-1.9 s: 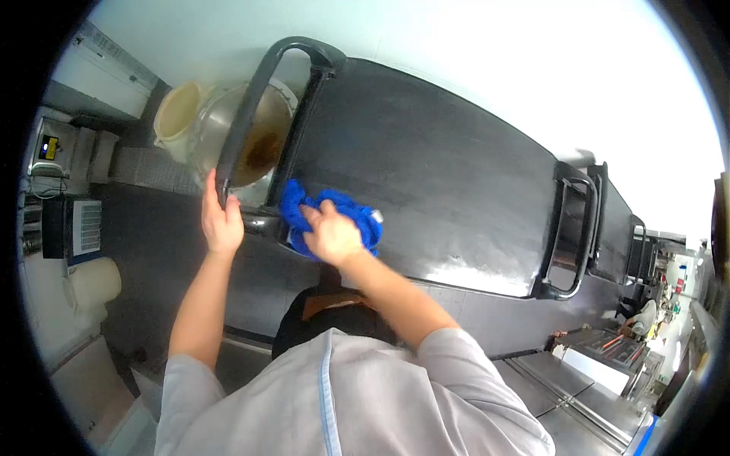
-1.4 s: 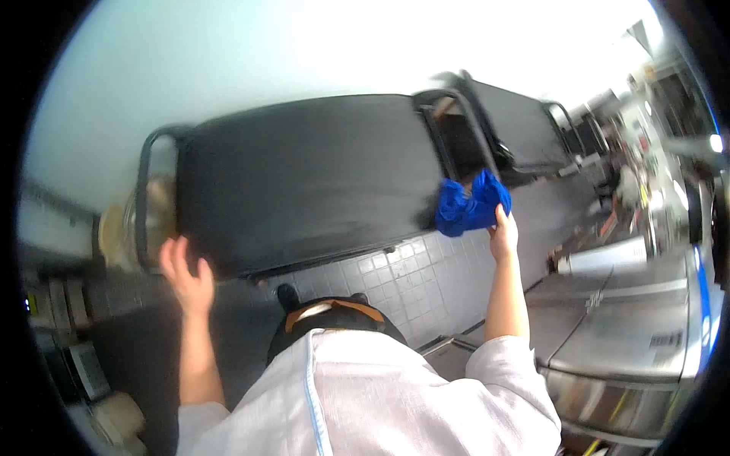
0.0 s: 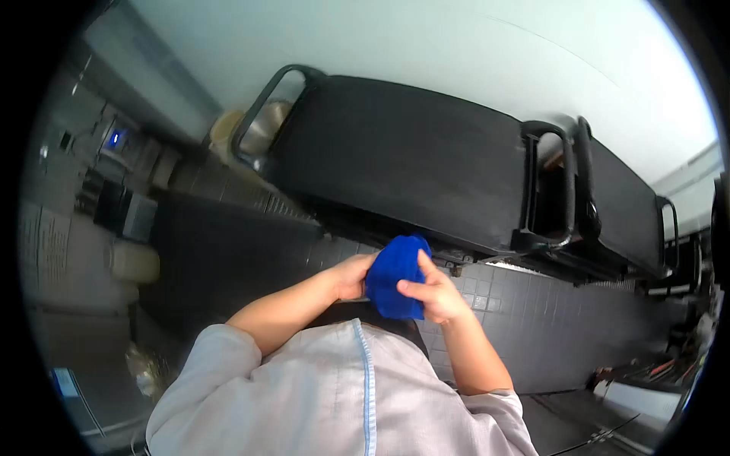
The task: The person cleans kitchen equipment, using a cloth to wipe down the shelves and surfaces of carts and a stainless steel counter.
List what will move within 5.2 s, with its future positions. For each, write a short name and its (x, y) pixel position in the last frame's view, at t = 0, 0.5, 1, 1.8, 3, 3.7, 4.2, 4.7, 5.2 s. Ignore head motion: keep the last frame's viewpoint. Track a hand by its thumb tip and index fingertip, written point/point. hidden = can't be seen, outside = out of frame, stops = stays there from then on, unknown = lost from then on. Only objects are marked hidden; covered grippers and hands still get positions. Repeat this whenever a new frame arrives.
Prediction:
blue cloth: (396, 274) (346, 245) (420, 309) (437, 248) (435, 239) (396, 203) (369, 178) (461, 226) (361, 200)
left hand: (389, 247)/(404, 254) (297, 248)/(305, 222) (283, 283)/(294, 270) (302, 199)/(288, 187) (295, 206)/(283, 201) (307, 196)/(287, 190) (307, 194)/(288, 188) (303, 207)/(283, 204) (291, 193)/(275, 188)
right hand: (405, 280)/(403, 246) (423, 266)/(424, 247) (426, 286)/(439, 278) (425, 247)/(441, 233) (442, 228)/(447, 213) (351, 147)/(352, 138) (372, 175)/(368, 166) (443, 211)/(445, 200) (361, 220)/(353, 212)

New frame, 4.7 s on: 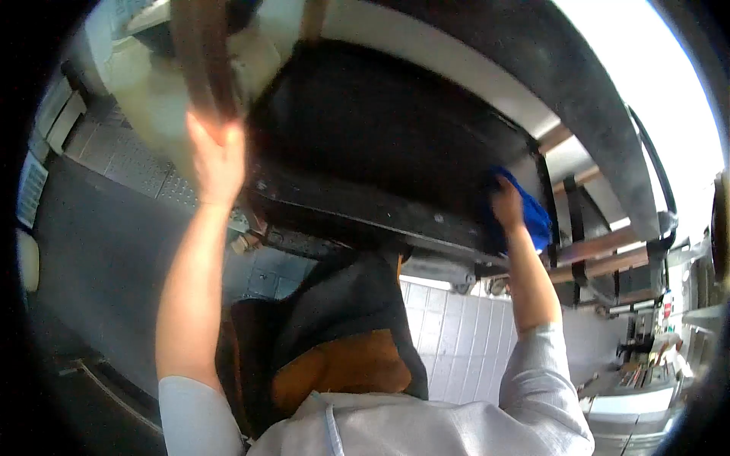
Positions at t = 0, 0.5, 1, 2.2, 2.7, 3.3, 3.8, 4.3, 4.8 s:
blue cloth: (522, 214) (383, 131) (409, 166) (420, 198) (460, 173) (414, 171) (214, 174) (102, 211) (160, 202)
brown rectangular tray: hidden hidden hidden hidden hidden hidden (310, 217) (410, 248) (412, 251)
left hand: (234, 121)/(189, 106) (215, 85)/(184, 70) (210, 84)/(184, 69) (223, 81)/(196, 63) (216, 97)/(184, 78) (213, 102)/(187, 85) (128, 174)/(135, 160) (66, 182)/(71, 164) (98, 161)/(107, 148)
right hand: (491, 189)/(493, 173) (375, 176)/(357, 157) (349, 182)/(335, 171) (370, 174)/(355, 164) (477, 149)/(475, 144) (338, 159)/(327, 138) (142, 198)/(132, 159) (367, 228)/(374, 215) (400, 226)/(397, 223)

